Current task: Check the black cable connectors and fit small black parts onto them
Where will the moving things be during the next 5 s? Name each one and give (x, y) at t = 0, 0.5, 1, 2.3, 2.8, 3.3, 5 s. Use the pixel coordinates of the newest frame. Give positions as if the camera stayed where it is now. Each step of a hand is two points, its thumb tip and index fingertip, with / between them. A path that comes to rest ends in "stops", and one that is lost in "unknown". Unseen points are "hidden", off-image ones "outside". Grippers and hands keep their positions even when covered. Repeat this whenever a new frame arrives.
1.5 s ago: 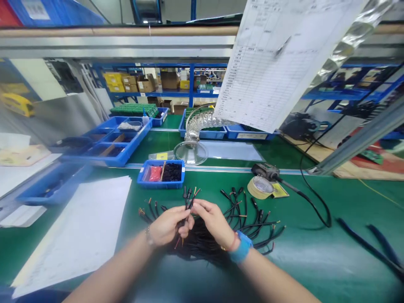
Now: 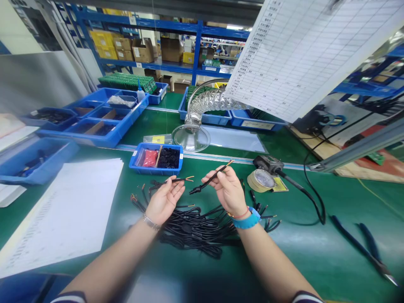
short black connector cable: (211, 178) (212, 181) (219, 186) (219, 172) (191, 196) (190, 193) hidden
left hand: (170, 180)/(174, 177) (169, 180)/(173, 177) (188, 196)/(193, 192) (142, 212)/(146, 205) (148, 168)/(151, 166) (170, 162)/(173, 162) unknown
right hand: (220, 173)/(220, 172) (216, 177)/(214, 175) (233, 184)/(226, 189) (209, 173)/(208, 175) (190, 197)/(189, 198) (197, 189)/(193, 180) (196, 190)/(193, 189)

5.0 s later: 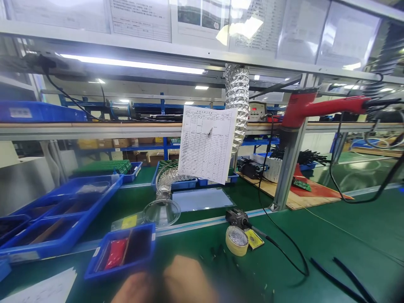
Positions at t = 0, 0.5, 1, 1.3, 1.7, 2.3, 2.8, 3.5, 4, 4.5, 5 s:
short black connector cable: hidden hidden hidden (171, 275) (171, 277) (160, 292) (159, 296) (155, 298) outside (174, 262) hidden
small black plastic part: hidden hidden hidden (142, 279) (145, 281) (151, 293) (153, 298) (149, 298) outside hidden hidden
right hand: (166, 280)/(164, 280) (166, 280)/(165, 282) (166, 284)/(161, 287) (163, 276)/(159, 279) (164, 276)/(159, 278) (158, 289)/(155, 300) (155, 293)/outside (153, 300)/outside outside (174, 255)/(171, 251) (209, 138)/(208, 140)

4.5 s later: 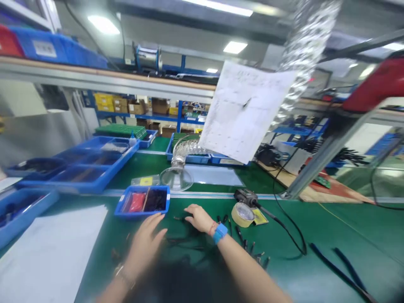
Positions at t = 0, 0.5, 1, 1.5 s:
printed paper forms: (243, 111) (243, 111) (192, 149) (168, 239)
left hand: (164, 227)/(166, 215) (208, 141)/(204, 129) (171, 143)/(168, 144) (132, 222)/(135, 215)
right hand: (188, 214)/(185, 211) (243, 111)/(240, 112) (244, 107)/(243, 108) (200, 213)/(191, 210)

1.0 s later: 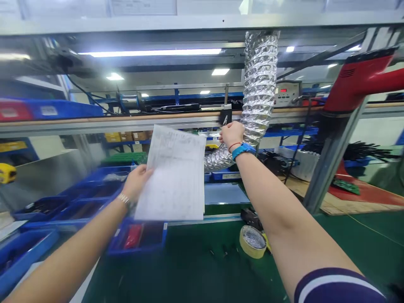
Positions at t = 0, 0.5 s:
printed paper forms: (174, 174) (147, 283)
left hand: (155, 170)/(154, 170) (109, 265)/(116, 255)
right hand: (223, 126)/(222, 127) (183, 247)/(177, 244)

